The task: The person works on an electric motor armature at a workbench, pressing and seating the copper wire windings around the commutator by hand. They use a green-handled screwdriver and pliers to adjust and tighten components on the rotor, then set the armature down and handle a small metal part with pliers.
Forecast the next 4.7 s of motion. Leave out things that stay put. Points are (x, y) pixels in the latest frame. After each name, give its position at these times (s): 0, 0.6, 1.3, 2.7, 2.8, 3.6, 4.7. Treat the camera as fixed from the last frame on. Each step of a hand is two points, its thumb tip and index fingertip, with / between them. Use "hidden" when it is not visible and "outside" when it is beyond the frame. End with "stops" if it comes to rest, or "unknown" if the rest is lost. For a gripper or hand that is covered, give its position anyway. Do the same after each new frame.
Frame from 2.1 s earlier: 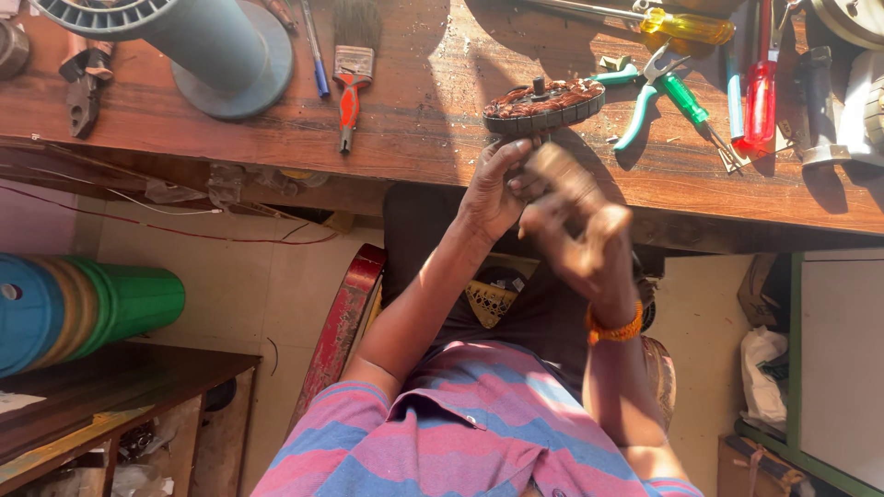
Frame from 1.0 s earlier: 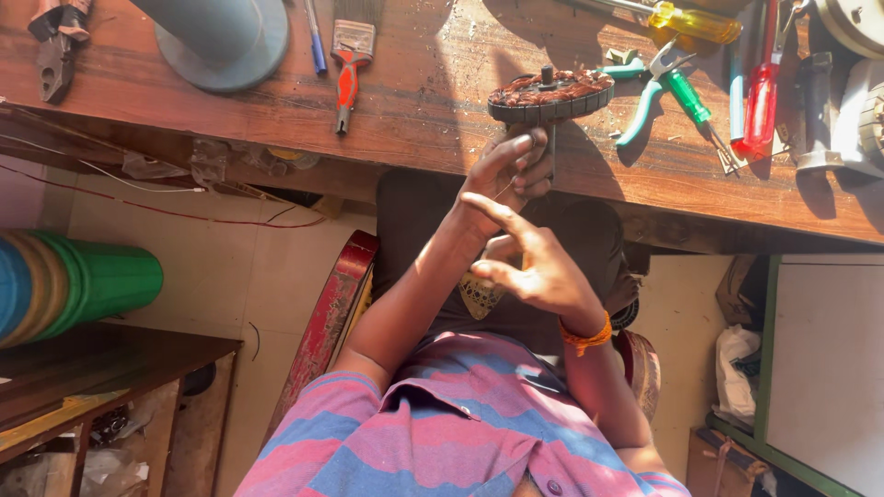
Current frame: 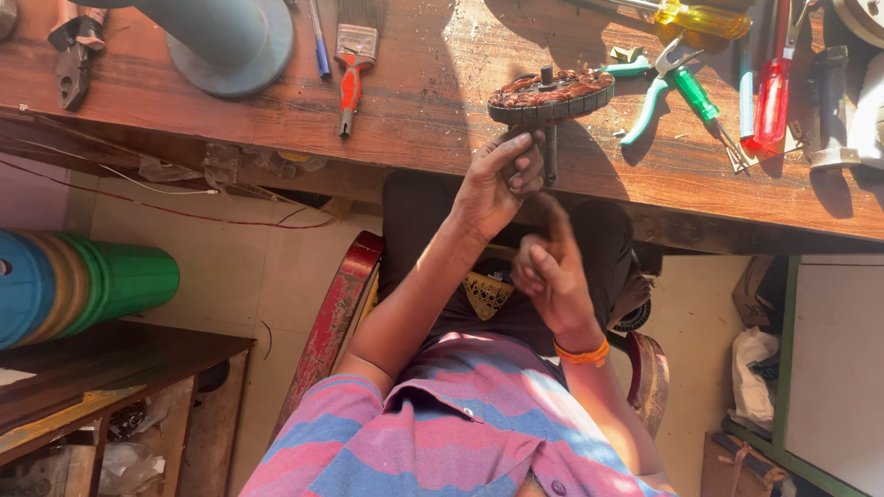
copper-wound motor armature with shaft: (550, 97) (555, 95) (567, 99) (532, 107) (538, 110) (559, 105) (566, 96)
steel scissors: hidden hidden hidden hidden hidden (642, 380) (593, 301)
left hand: (523, 137)/(539, 134) (539, 134)/(550, 124) (549, 147)/(554, 136) (508, 148)/(513, 130) (513, 149)/(518, 131) (534, 151)/(541, 139) (543, 146)/(550, 135)
right hand: (536, 251)/(538, 200) (578, 154)/(584, 124) (603, 131)/(610, 135) unknown

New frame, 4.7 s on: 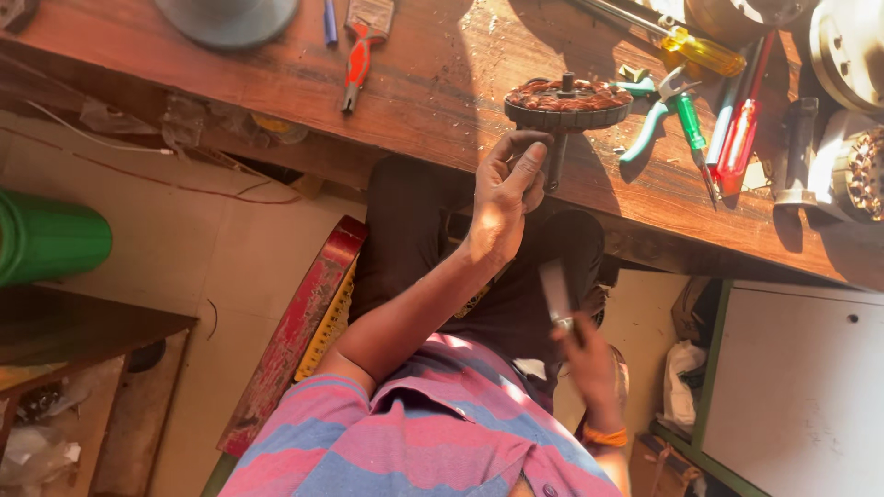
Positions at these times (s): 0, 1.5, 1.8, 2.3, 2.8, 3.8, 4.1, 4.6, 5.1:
steel scissors: (559, 306) (592, 196) (588, 193) (587, 180) (694, 169) (671, 151) stops
left hand: (539, 150)/(546, 141) (540, 153)/(550, 147) (539, 154)/(548, 148) (543, 154)/(552, 145) (539, 154)/(548, 141) (533, 155)/(538, 145) (536, 159)/(537, 163) (520, 186)/(524, 187) (505, 199)/(501, 203)
right hand: (550, 321)/(554, 310) (586, 207)/(585, 180) (581, 205)/(583, 177) (589, 200)/(593, 174) (680, 194)/(671, 178) (637, 214)/(616, 221) (630, 286)/(615, 288) (663, 302)/(648, 305) (627, 282)/(626, 268)

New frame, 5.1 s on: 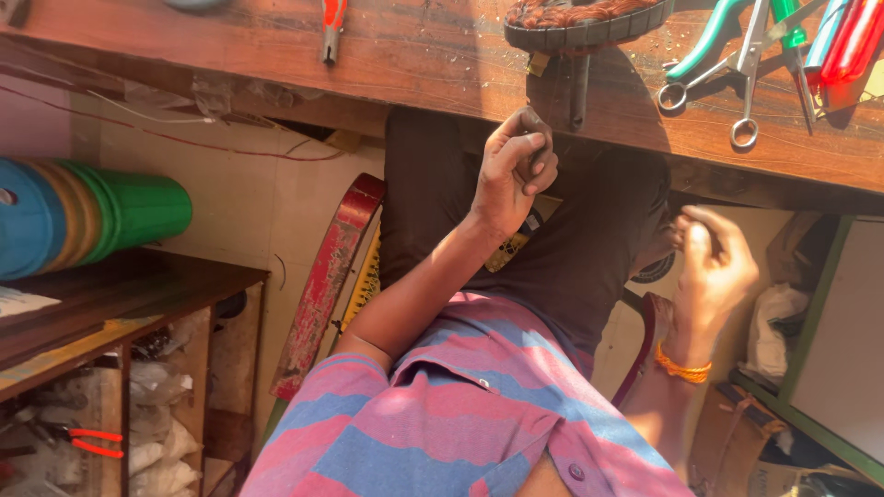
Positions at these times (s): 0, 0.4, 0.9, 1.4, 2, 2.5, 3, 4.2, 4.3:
copper-wound motor armature with shaft: (587, 19) (587, 19) (587, 19) (587, 19) (587, 19) (600, 8) outside (622, 38) (605, 32)
left hand: (538, 137)/(533, 142) (551, 131)/(550, 135) (556, 136)/(556, 139) (538, 151)/(540, 152) (527, 143)/(522, 115) (571, 60)/outside (590, 23)/outside (540, 50)/(586, 13) (515, 88)/(551, 51)
right hand: (692, 223)/(693, 207) (565, 115)/(568, 98) (567, 108)/(573, 108) (562, 101)/(564, 107) (580, 108)/(578, 94) (599, 107)/(597, 106) (601, 91)/(599, 89) (639, 13)/outside (631, 7)/outside

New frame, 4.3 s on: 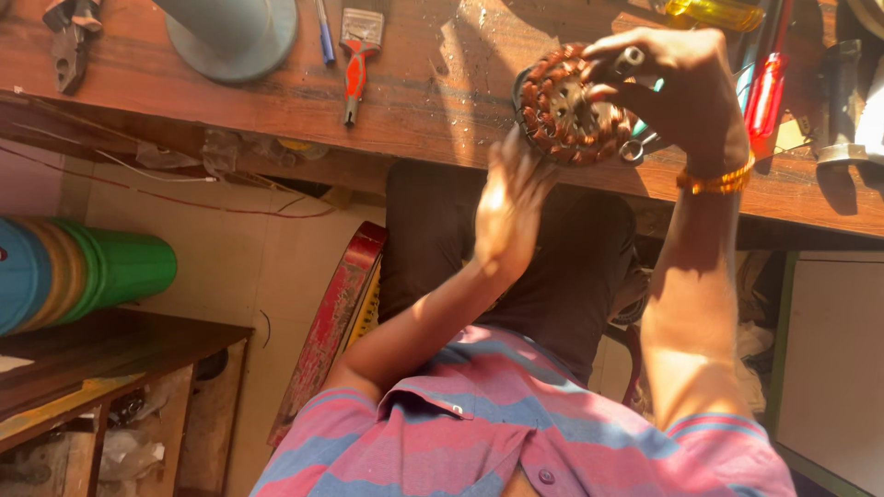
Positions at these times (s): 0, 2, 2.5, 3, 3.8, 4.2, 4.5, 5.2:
copper-wound motor armature with shaft: (575, 105) (549, 91) stops
small folded grey-white paper piece: hidden hidden hidden hidden (468, 292) (481, 294) (488, 286) (516, 288)
right hand: (591, 87)/(597, 50) (566, 182)/(561, 192) (548, 187)/(546, 200) (551, 248)/(557, 247) (477, 303)/(481, 278) (479, 302)/(482, 289) (487, 293)/(491, 279) (516, 287)/(520, 285)

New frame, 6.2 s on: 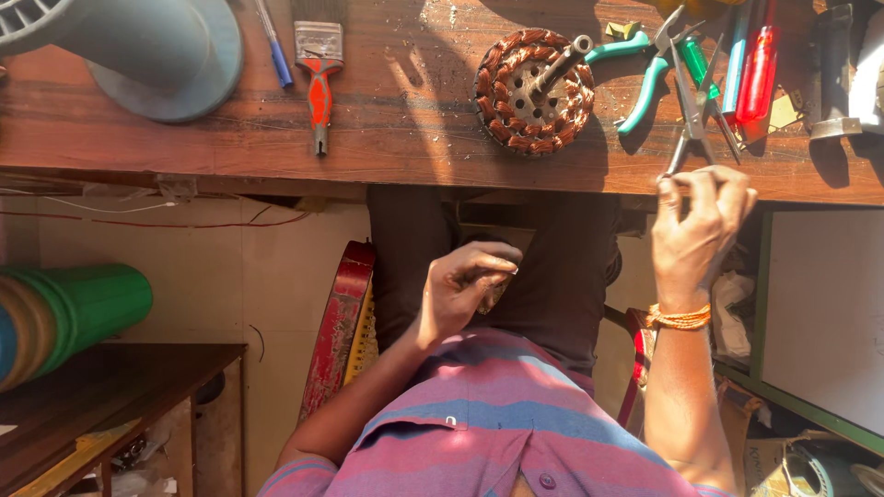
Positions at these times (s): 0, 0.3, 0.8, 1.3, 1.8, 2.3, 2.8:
steel scissors: (693, 124) (711, 121) (709, 127) (671, 207) (536, 304) (528, 304) (537, 310)
small folded grey-white paper piece: (512, 268) (508, 269) (515, 273) (528, 271) (526, 253) (515, 249) (520, 256)
left hand: (501, 275)/(512, 268) (499, 273)/(509, 264) (512, 279)/(519, 271) (521, 269)/(528, 263) (517, 253)/(522, 246) (508, 252)/(508, 247) (515, 254)/(518, 254)
right hand: (660, 181)/(676, 183) (703, 180)/(735, 151) (719, 190)/(749, 156) (630, 255)/(652, 240) (532, 369)/(509, 325) (527, 362)/(511, 330) (535, 366)/(524, 337)

